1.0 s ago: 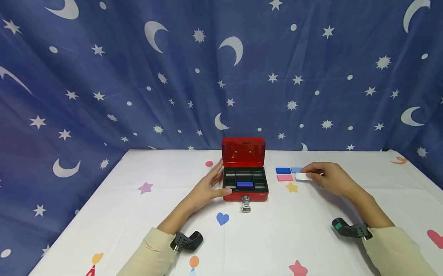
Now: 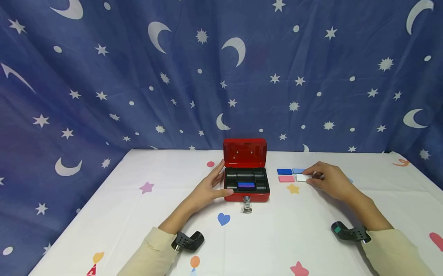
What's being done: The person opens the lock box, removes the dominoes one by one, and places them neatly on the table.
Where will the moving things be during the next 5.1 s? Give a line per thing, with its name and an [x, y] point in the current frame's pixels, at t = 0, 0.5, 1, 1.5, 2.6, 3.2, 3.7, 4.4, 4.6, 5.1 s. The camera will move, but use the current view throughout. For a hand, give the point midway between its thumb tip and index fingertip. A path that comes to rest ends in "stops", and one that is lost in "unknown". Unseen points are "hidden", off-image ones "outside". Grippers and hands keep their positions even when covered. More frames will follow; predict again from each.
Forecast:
right hand: [305, 177] [306, 178] [306, 178] [306, 174] [265, 162] [244, 181] [241, 189] [240, 193] stops

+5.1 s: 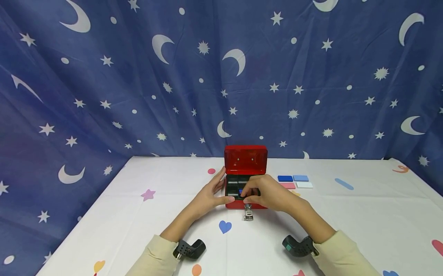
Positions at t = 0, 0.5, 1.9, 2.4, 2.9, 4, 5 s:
purple domino: [242, 192] [243, 192] [243, 193] [243, 193] [243, 193] [253, 186] [257, 181]
right hand: [243, 201] [245, 202] [245, 195] [245, 195] [245, 194] [254, 186] [259, 182]

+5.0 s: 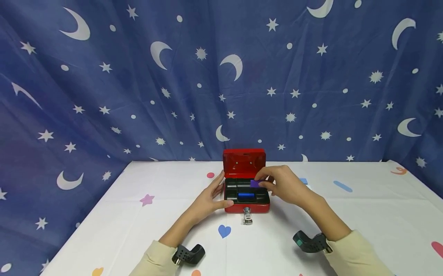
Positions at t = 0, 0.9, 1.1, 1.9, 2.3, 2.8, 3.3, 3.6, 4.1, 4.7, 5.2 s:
purple domino: [255, 184] [288, 187] [290, 189] [289, 196] stops
right hand: [258, 185] [288, 187] [289, 190] [289, 195] [289, 196] [287, 196] [287, 196] [288, 196] [286, 196] [279, 191] [266, 187]

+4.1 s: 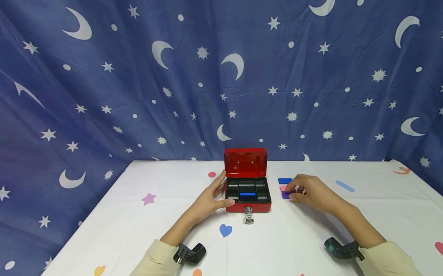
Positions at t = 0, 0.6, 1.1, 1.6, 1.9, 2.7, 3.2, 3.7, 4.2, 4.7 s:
right hand: [287, 195] [280, 191] [267, 187] [253, 193] [250, 195] stops

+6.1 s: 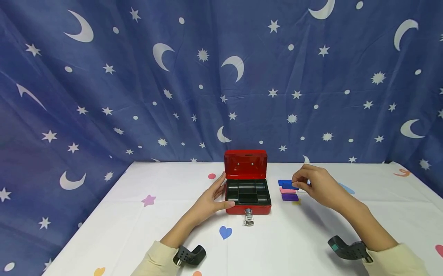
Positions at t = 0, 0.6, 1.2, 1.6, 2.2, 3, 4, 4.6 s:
dark blue domino: [291, 186] [303, 192] [310, 198] [310, 199] [309, 197] [309, 198] [309, 201] hidden
right hand: [292, 186] [305, 190] [311, 195] [309, 196] [309, 194] [309, 195] [308, 202] unknown

